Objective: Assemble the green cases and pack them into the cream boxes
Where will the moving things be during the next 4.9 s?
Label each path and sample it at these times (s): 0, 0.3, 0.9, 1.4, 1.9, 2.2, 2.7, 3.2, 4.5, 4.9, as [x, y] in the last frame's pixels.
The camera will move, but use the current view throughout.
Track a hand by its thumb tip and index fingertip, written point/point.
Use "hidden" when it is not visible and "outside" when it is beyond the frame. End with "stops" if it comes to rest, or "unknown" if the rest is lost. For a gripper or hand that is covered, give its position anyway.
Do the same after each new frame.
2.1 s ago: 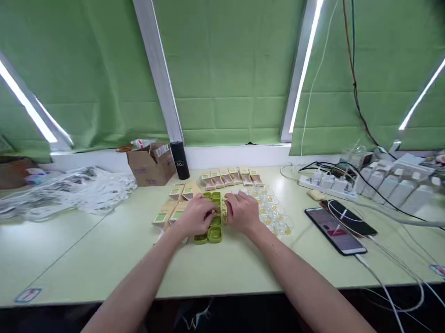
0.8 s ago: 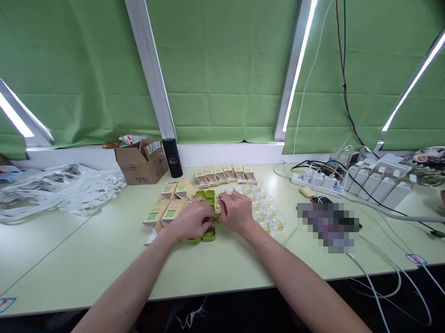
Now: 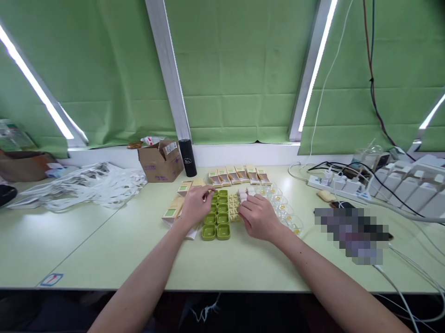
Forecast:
green plastic case: [223, 232] [223, 232] [223, 232] [227, 218] [239, 198] [240, 199] [241, 200] [216, 177] [217, 181] [220, 182]
small cream plastic clip: [211, 191] [194, 183] [196, 183] hidden hidden hidden hidden hidden [229, 192] [237, 184]
left hand: [212, 193]/[216, 193] [199, 183]/[201, 180] [200, 183]/[202, 181] [216, 191]/[217, 187] [229, 205]/[230, 202] [232, 206]/[230, 200] [233, 207]/[250, 194] [217, 184]/[213, 172] [219, 189]/[214, 176] [221, 191]/[217, 177]
right hand: [243, 212]/[243, 217] [237, 223]/[235, 225] [235, 230]/[234, 234] [236, 224]/[235, 220] [246, 198]/[243, 202] [247, 195]/[243, 203] [247, 195]/[245, 200] [248, 195]/[248, 198] [234, 193]/[232, 197] [240, 180]/[241, 183]

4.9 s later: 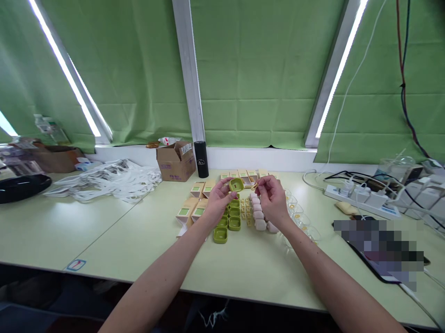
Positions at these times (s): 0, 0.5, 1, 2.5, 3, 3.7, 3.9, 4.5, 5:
green plastic case: [236, 185] [243, 192] [245, 194] [242, 190] [247, 193] [246, 197] [246, 197] [247, 197] [250, 196]
small cream plastic clip: [254, 188] [252, 187] [249, 193] [243, 190] hidden hidden hidden hidden hidden
left hand: [238, 194]/[233, 180] [245, 201]/[241, 185] [248, 204]/[244, 187] [244, 201]/[240, 183] [247, 201]/[241, 183] [245, 196]/[242, 199] stops
right hand: [257, 184]/[259, 187] [257, 192]/[253, 188] [256, 197]/[247, 194] [254, 200]/[250, 191] [251, 199]/[249, 186] [252, 203]/[250, 190] [251, 204]/[250, 191] [251, 204]/[251, 190] [252, 204]/[253, 189]

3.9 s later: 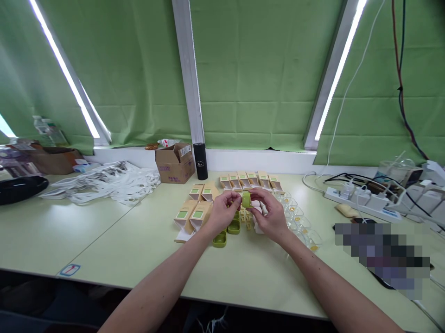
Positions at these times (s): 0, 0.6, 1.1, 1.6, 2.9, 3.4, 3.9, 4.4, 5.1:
left hand: [245, 198]/[242, 203] [244, 197]/[241, 203] [243, 196]/[239, 202] [241, 201]/[240, 189] [247, 206]/[249, 193] [248, 206]/[249, 193] [248, 206]/[249, 193] [247, 204]/[245, 190] [238, 195]/[242, 211]
right hand: [251, 206]/[250, 193] [251, 206]/[251, 193] [252, 206]/[253, 191] [254, 204]/[253, 188] [254, 208]/[247, 201] [254, 208]/[245, 203] [254, 208]/[246, 202] [253, 210]/[252, 192] [252, 206]/[248, 190]

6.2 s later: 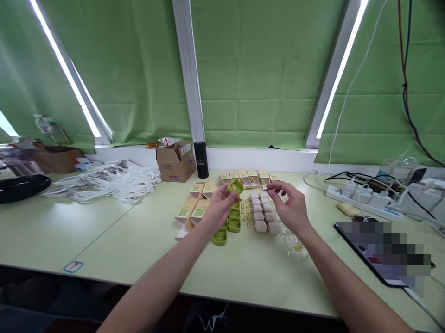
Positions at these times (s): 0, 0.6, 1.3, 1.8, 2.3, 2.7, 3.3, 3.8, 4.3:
green plastic case: [236, 188] [231, 185] [230, 183] [233, 185] [240, 190] [242, 194] [244, 196] stops
pale pink rounded insert: [274, 228] [272, 227] [253, 187] [255, 194] [257, 193] [253, 195] stops
left hand: [238, 194]/[235, 185] [234, 191]/[230, 189] [229, 186]/[229, 190] [230, 187]/[229, 181] [240, 192]/[238, 183] [246, 198]/[242, 187] [249, 199]/[244, 191] [251, 202]/[244, 197] [248, 206]/[248, 189]
right hand: [270, 190]/[267, 189] [280, 230]/[274, 228] [257, 189]/[253, 185] [252, 197]/[253, 189] [255, 194]/[255, 188] [252, 195]/[253, 191] [250, 197]/[250, 194] stops

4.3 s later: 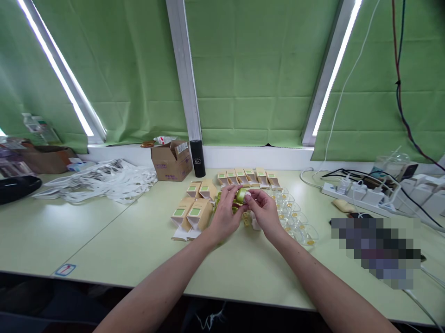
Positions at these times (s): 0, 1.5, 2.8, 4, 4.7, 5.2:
left hand: [245, 205]/[244, 187] [245, 204]/[245, 185] [247, 204]/[242, 189] [249, 205]/[245, 191] [254, 205]/[249, 190] [250, 201]/[246, 188]
right hand: [245, 195]/[247, 194] [248, 204]/[239, 196] stops

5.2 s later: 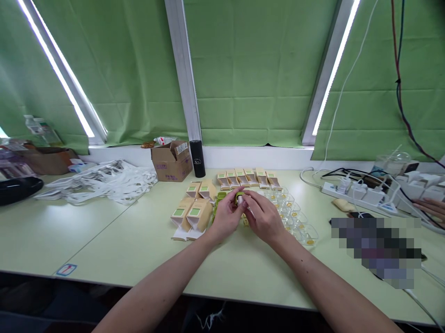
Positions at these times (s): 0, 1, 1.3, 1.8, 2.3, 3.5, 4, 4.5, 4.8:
green plastic case: [238, 198] [243, 203] [248, 197] [245, 199] [230, 187] [227, 184] [227, 186] [222, 184] [222, 185]
pale pink rounded insert: [241, 200] [243, 196] [247, 192] [248, 203] [234, 192] [228, 190] [229, 191] [224, 188] [225, 189]
clear plastic cover with yellow sticker: hidden hidden hidden hidden [289, 242] [245, 186] [242, 192] [246, 194] [238, 197]
left hand: [249, 201]/[246, 188] [236, 193]/[247, 192] [239, 202]/[239, 184] [241, 205]/[247, 194] [231, 190]/[228, 187] [222, 186]/[224, 187] [223, 187]/[225, 188] [218, 185]/[219, 187] [220, 186]/[219, 186]
right hand: [247, 206]/[240, 193] [247, 204]/[252, 190] [250, 199]/[259, 185] [248, 200]/[255, 188] [280, 188]/[278, 189] [249, 186]/[251, 183] [247, 189]/[247, 183] [244, 199]/[248, 185] [248, 208]/[238, 198]

